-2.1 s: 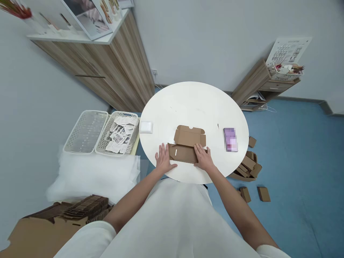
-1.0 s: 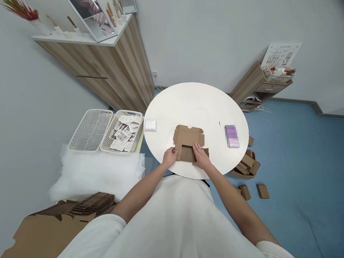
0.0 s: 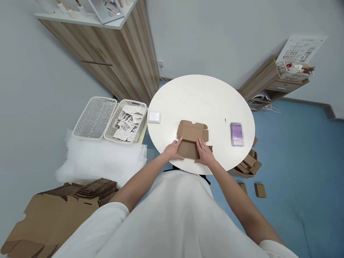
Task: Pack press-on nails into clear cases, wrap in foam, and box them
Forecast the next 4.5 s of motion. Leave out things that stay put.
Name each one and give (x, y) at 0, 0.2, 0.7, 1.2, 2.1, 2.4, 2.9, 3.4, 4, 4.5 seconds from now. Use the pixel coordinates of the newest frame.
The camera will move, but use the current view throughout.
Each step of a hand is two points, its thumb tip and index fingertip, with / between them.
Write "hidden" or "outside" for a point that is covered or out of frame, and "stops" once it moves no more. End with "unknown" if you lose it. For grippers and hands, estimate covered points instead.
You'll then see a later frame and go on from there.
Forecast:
brown cardboard mailer box: (191, 140) (191, 140) (195, 142) (196, 141) (204, 131) (204, 128) stops
white foam-wrapped nail case: (154, 117) (154, 117) (154, 117) (154, 117) (154, 117) (154, 117) (154, 117) (155, 117) (177, 127) (203, 140)
left hand: (184, 160)/(182, 139) (184, 159)/(183, 137) (188, 161)/(186, 140) (191, 162)/(188, 140) (195, 145)/(193, 139) (187, 144)/(183, 140) (154, 124)/(148, 121) (152, 120)/(149, 116) (172, 131)/(171, 127) (197, 143)/(198, 138)
right hand: (195, 162)/(196, 140) (195, 162)/(199, 141) (209, 151)/(208, 149) (208, 152)/(207, 154) (213, 147)/(214, 141) (215, 147)/(220, 138) (170, 125)/(170, 125) (158, 116)/(161, 116) (183, 131)/(184, 125) (206, 148)/(207, 138)

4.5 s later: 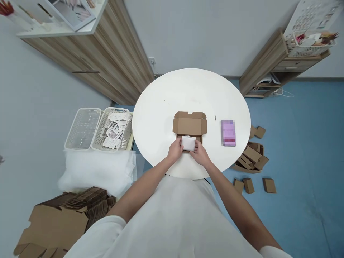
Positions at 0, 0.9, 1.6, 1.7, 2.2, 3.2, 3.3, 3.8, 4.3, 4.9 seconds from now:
brown cardboard mailer box: (190, 128) (189, 131) (189, 145) (188, 147) (188, 148) (187, 143) (187, 143) (187, 144) stops
left hand: (182, 147)/(184, 142) (169, 125)/(177, 127) (174, 141)/(178, 143) (177, 146)/(176, 144) (174, 152)/(171, 147) (178, 145)/(174, 140) (178, 146)/(174, 141) (176, 147)/(174, 138) (173, 144)/(173, 141) (174, 150)/(173, 144)
right hand: (191, 152)/(194, 141) (208, 125)/(201, 124) (205, 143)/(200, 144) (201, 147)/(201, 146) (201, 153)/(203, 149) (202, 139)/(199, 139) (201, 139)/(199, 143) (201, 140)/(198, 140) (202, 143)/(200, 139) (200, 150)/(198, 143)

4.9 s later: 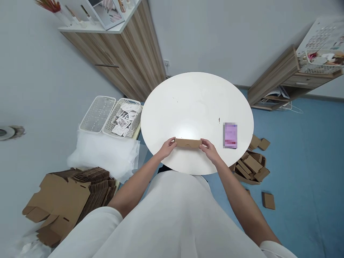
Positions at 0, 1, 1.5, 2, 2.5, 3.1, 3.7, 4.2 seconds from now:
brown cardboard mailer box: (188, 143) (182, 146) (183, 148) (204, 165) (263, 178) (253, 171) (253, 171) hidden
left hand: (176, 143)/(176, 138) (166, 152)/(165, 146) (167, 152)/(168, 145) (203, 160)/(200, 153) (284, 186)/(279, 171) (228, 170)/(226, 160) (163, 154)/(163, 148) (147, 156)/(146, 151)
right hand: (201, 146)/(200, 140) (183, 160)/(190, 150) (183, 154)/(189, 150) (221, 172)/(225, 171) (301, 205)/(305, 203) (253, 182)/(258, 176) (176, 153)/(175, 144) (162, 151)/(160, 148)

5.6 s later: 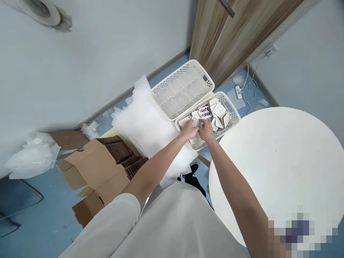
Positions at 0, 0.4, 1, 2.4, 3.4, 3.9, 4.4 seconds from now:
card of press-on nails: (197, 123) (206, 129) (229, 184) (235, 189) (231, 155) stops
left hand: (198, 128)/(196, 119) (203, 136)/(200, 122) (228, 182)/(232, 169) (224, 192)/(227, 179) (219, 159)/(223, 149) (216, 159)/(222, 151) (214, 162)/(221, 152)
right hand: (198, 128)/(200, 120) (210, 134)/(212, 126) (236, 186)/(235, 179) (237, 202)/(238, 193) (232, 168)/(233, 161) (225, 169)/(231, 160) (226, 172)/(234, 163)

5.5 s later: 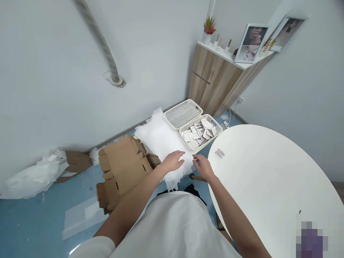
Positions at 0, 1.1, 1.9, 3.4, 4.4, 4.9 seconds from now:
clear hinged plastic case: hidden (194, 113) (193, 111) (262, 216) (285, 232) (281, 229)
left hand: (184, 161)/(187, 154) (192, 116)/(190, 110) (191, 115)/(192, 107) (260, 209)/(257, 202) (286, 231)/(276, 225) (278, 238)/(273, 217)
right hand: (195, 161)/(192, 156) (197, 115)/(198, 112) (197, 114)/(197, 113) (275, 223)/(272, 211) (305, 243)/(291, 226) (279, 245)/(285, 231)

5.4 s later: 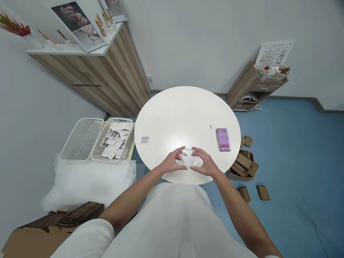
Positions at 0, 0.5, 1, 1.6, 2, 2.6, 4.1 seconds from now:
clear hinged plastic case: (189, 158) (190, 157) (189, 157) (190, 155) (190, 155) (190, 151) (188, 147)
left hand: (187, 169)/(186, 148) (189, 168)/(188, 148) (188, 169)/(187, 150) (185, 162)/(184, 148) (183, 163)/(183, 155) (184, 164)/(183, 157) (183, 161)/(182, 152)
right hand: (192, 168)/(191, 156) (193, 167)/(193, 156) (193, 169)/(192, 157) (194, 166)/(193, 154) (197, 146)/(193, 149) (195, 145)/(191, 146) (192, 157)/(192, 152)

